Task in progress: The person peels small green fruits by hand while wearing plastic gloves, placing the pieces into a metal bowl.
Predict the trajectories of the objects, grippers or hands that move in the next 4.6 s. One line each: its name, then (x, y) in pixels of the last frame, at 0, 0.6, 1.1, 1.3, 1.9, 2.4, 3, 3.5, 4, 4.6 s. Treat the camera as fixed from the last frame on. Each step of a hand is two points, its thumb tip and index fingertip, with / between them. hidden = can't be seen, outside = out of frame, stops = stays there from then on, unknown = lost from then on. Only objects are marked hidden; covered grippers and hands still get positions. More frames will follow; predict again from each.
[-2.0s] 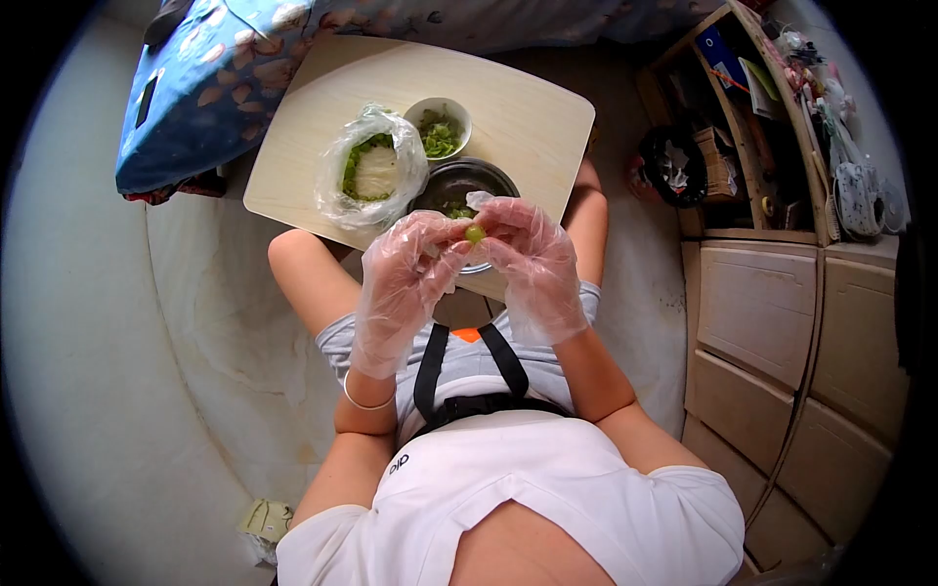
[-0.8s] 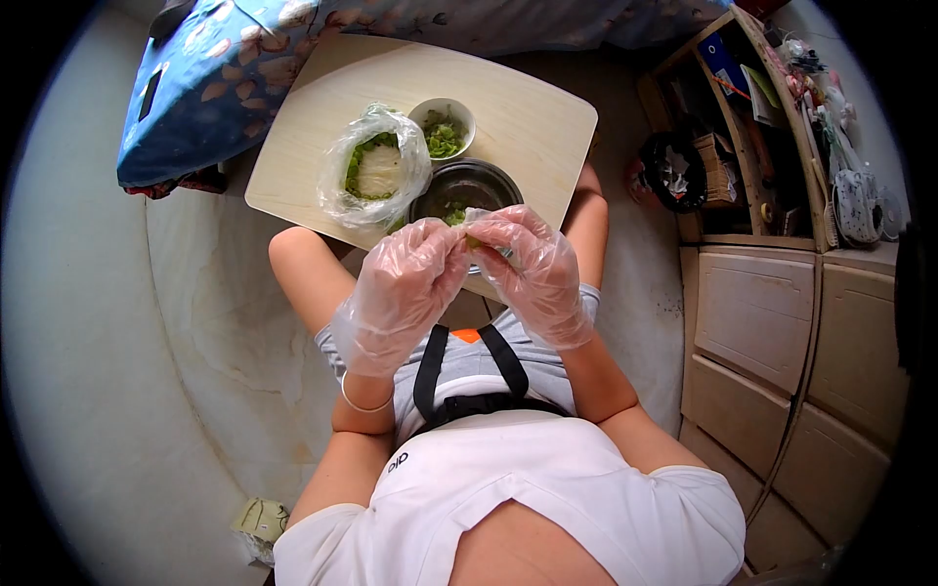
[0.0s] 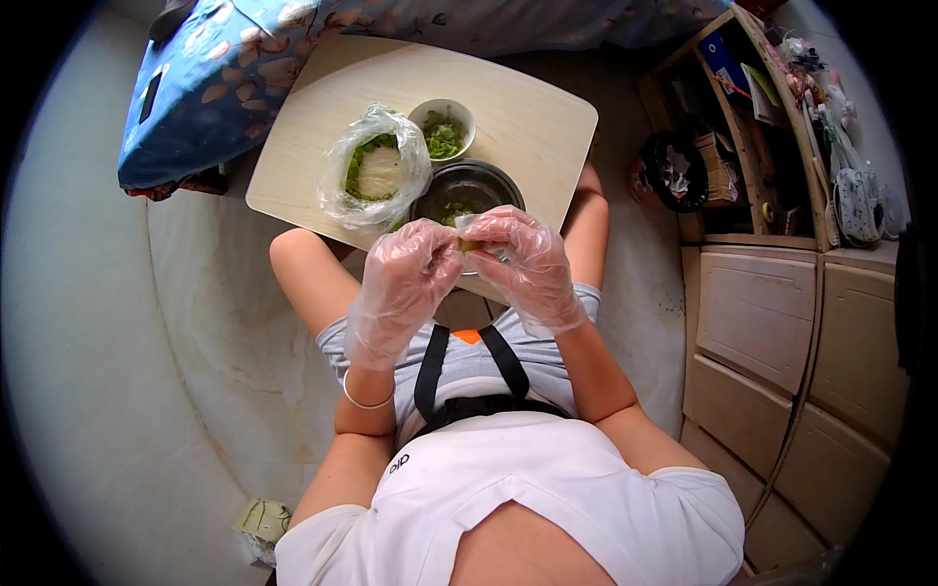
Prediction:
small green grape: (469, 243) (470, 246) (473, 232) (471, 235) (470, 242) (489, 227) (503, 213) (467, 227) (469, 238) (471, 246)
left hand: (455, 254)/(451, 244) (457, 250)/(458, 247) (469, 250)/(464, 228) (464, 250)/(463, 230) (452, 240)/(449, 228) (428, 161)/(435, 155) (425, 121)/(427, 112) (460, 241)/(459, 225) (456, 246)/(460, 237) (456, 251)/(458, 243)
right hand: (471, 259)/(468, 238) (471, 266)/(472, 243) (476, 247)/(477, 222) (478, 245)/(480, 225) (485, 242)/(471, 229) (502, 229)/(485, 211) (515, 217)/(502, 201) (472, 237)/(472, 220) (478, 250)/(476, 232) (481, 247)/(472, 234)

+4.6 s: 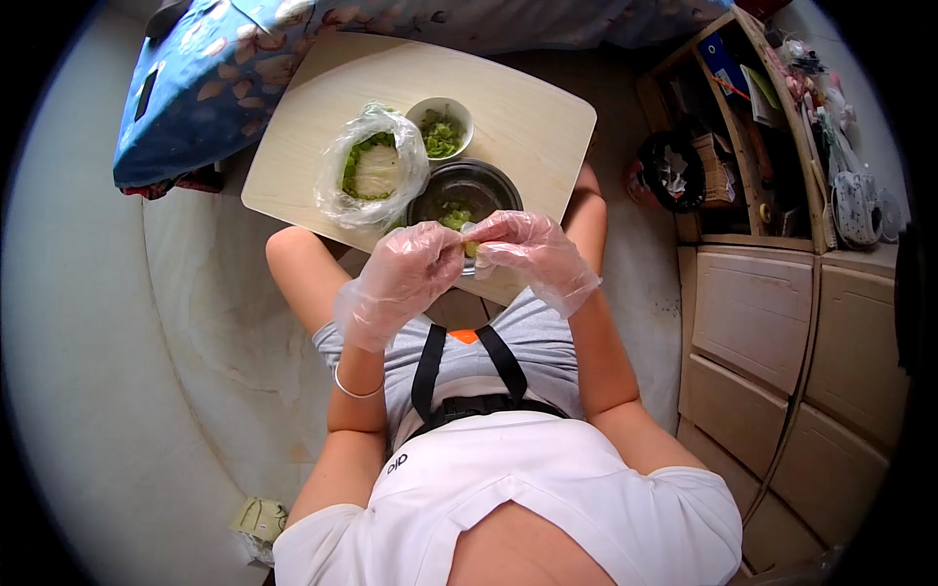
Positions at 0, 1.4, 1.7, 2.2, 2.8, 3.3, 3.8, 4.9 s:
small green grape: (471, 248) (474, 237) (475, 224) (495, 223) (477, 227) (477, 242) (475, 247) (473, 255)
left hand: (455, 253)/(457, 244) (456, 245)/(464, 245) (436, 219)/(449, 223) (427, 111)/(423, 104) (464, 241)/(461, 229) (462, 253)/(462, 239) (462, 259)/(466, 239) (455, 265)/(459, 248)
right hand: (481, 248)/(472, 235) (492, 230)/(470, 224) (495, 224)/(470, 210) (503, 232)/(488, 209) (480, 243)/(480, 212) (476, 256)/(485, 231) (481, 258)/(477, 235) (479, 266)/(473, 242)

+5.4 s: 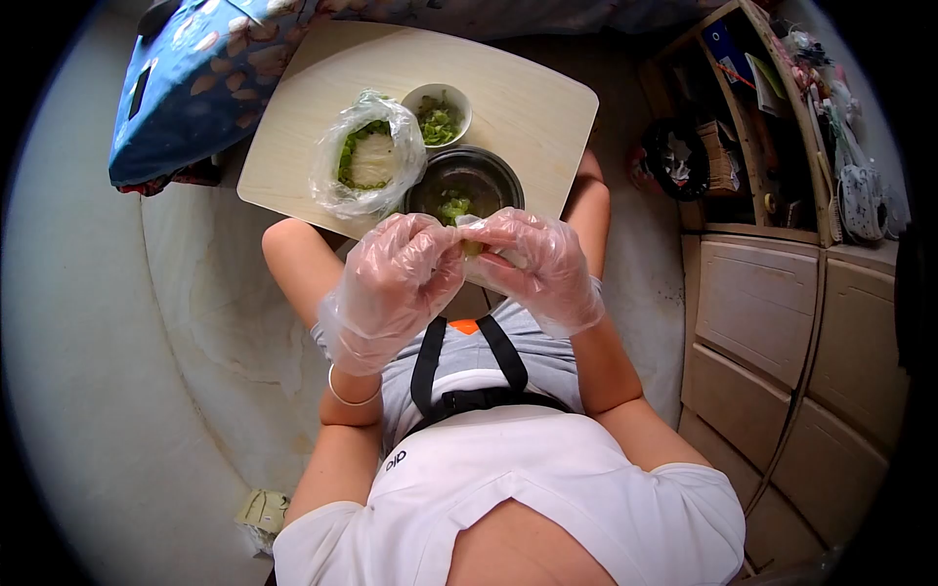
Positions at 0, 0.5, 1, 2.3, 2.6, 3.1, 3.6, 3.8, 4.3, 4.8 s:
small green grape: (472, 246) (478, 233) (479, 233) (479, 238) (478, 238) (484, 233) (483, 237) (483, 237) (494, 229) (497, 220)
left hand: (456, 258)/(456, 240) (449, 247)/(448, 233) (465, 244)/(463, 227) (470, 249)/(469, 230) (464, 247)/(468, 231) (459, 242)/(456, 232) (466, 243)/(468, 228) (466, 244)/(468, 229) (449, 214)/(454, 209) (425, 102)/(421, 105)
right hand: (477, 265)/(464, 236) (492, 240)/(461, 223) (486, 245)/(468, 219) (479, 252)/(474, 222) (481, 249)/(475, 222) (484, 250)/(474, 221) (481, 250)/(479, 228) (482, 245)/(483, 227) (504, 237)/(482, 214) (505, 222)/(486, 210)

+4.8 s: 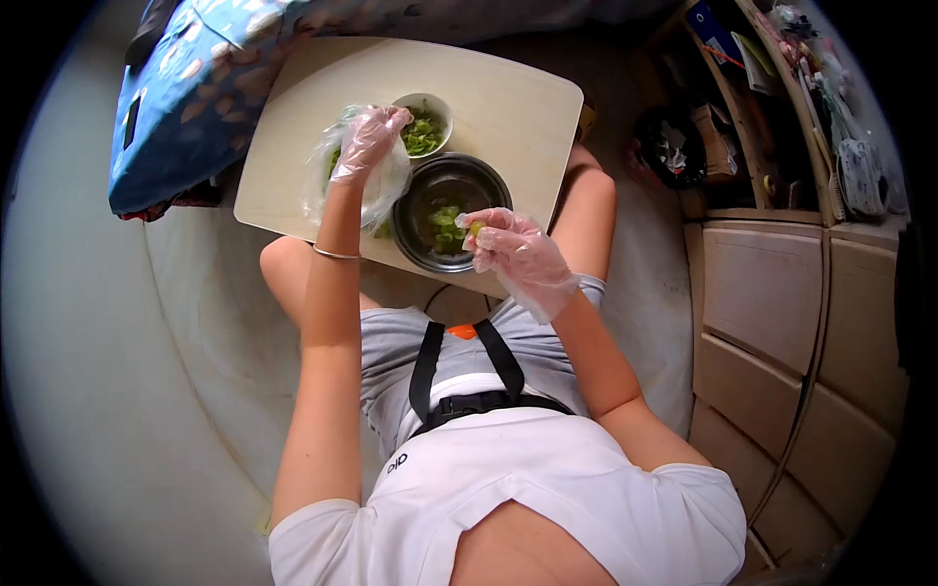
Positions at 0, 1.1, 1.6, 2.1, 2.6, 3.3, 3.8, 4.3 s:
small green grape: (476, 229) (447, 225) (443, 221) (440, 225) hidden hidden (448, 237) (447, 236)
left hand: (404, 114)/(401, 117) (449, 237)/(447, 214) (441, 236)/(440, 212) (439, 241)/(442, 217) (442, 243)/(441, 222) (445, 244)/(447, 223) (441, 249)/(449, 228) (431, 239)/(448, 227)
right hand: (484, 230)/(466, 219) (459, 220)/(453, 222) (451, 231)/(441, 220) (453, 239)/(455, 222) (451, 240)/(453, 228) (454, 240)/(453, 229) (455, 243)/(455, 238) (461, 236)/(453, 233)

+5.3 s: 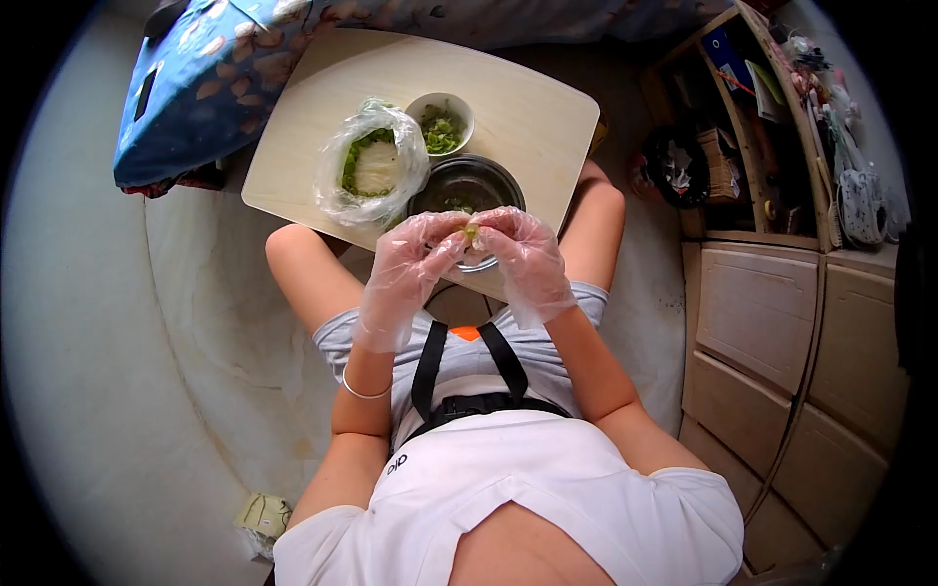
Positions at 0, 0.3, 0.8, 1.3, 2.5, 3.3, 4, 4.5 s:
right hand: (485, 233)/(474, 224) (480, 234)/(474, 221) (484, 231)/(482, 203) (479, 233)/(473, 218) stops

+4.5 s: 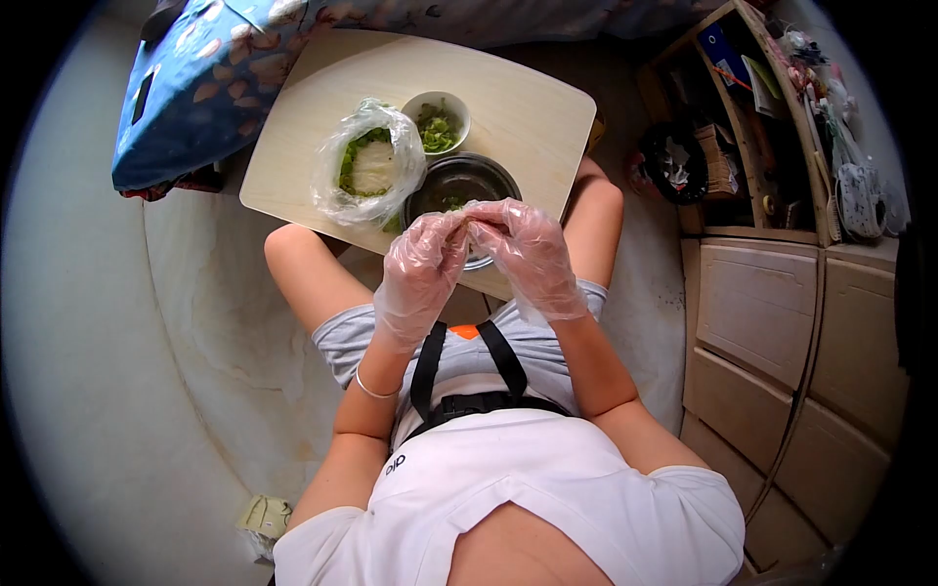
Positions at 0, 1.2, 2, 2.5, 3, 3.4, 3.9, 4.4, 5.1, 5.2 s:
small green grape: hidden (462, 222) (464, 225) (463, 223) (452, 212) (444, 216) (445, 216) (453, 216) hidden hidden
left hand: (462, 235)/(460, 217) (455, 227)/(457, 217) (461, 233)/(462, 221) (452, 226)/(464, 223) (449, 211)/(451, 205) (447, 220)/(444, 214) (449, 228)/(444, 226) (458, 227)/(451, 224) (391, 136)/(391, 135) (388, 133)/(387, 135)
right hand: (476, 231)/(470, 215) (475, 224)/(462, 216) (470, 227)/(464, 218) (473, 227)/(469, 224) (488, 208)/(479, 202) (499, 179)/(481, 177) (438, 115)/(429, 100) (442, 117)/(438, 106) (522, 228)/(513, 216) (527, 228)/(518, 216)

